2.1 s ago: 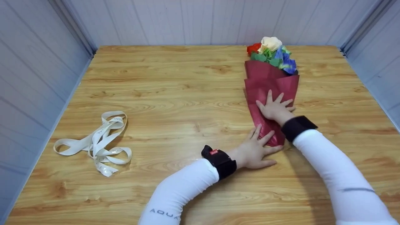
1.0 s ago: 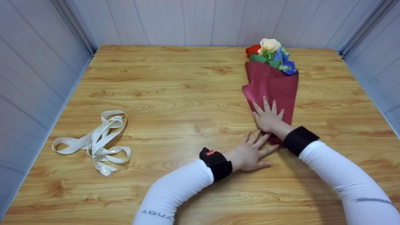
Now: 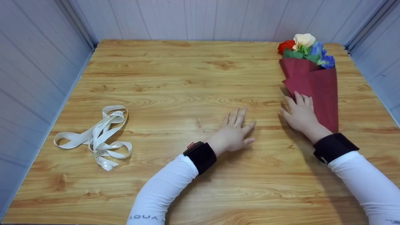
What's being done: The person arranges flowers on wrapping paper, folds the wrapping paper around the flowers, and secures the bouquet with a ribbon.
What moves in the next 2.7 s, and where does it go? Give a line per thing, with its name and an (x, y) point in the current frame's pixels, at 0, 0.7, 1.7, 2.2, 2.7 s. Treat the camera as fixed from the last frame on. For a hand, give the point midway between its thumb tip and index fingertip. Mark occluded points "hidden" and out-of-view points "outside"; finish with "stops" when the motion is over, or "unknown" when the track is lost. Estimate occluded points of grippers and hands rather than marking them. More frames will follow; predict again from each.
white printed ribbon: (100, 136) hidden (193, 136) (232, 134) (254, 126)
right hand: (280, 102) (249, 118) (220, 127) (255, 130) (266, 125)

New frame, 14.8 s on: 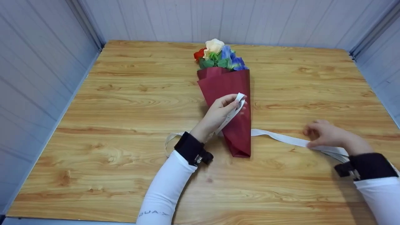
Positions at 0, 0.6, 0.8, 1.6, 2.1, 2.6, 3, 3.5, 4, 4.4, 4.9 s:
white printed ribbon: (230, 119) (230, 118) (232, 117) (240, 116) (243, 119) (240, 113) (237, 113) (237, 111) (238, 114) (236, 107) (236, 106)
left hand: (241, 98) (241, 97) (243, 100) (245, 101) (246, 104) (240, 107) (230, 106) (242, 121) (231, 113) (212, 103) (199, 101)
right hand: (301, 140) (287, 120) (260, 121) (234, 80) (229, 105) (238, 105) (235, 102) (233, 101) (236, 109) (241, 102) (257, 104)

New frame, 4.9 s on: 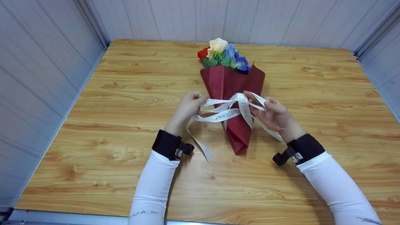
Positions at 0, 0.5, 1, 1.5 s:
white printed ribbon: (239, 104) (234, 108) (232, 110) hidden
left hand: (203, 99) (186, 104) (179, 100) unknown
right hand: (260, 103) (263, 100) (270, 84) unknown

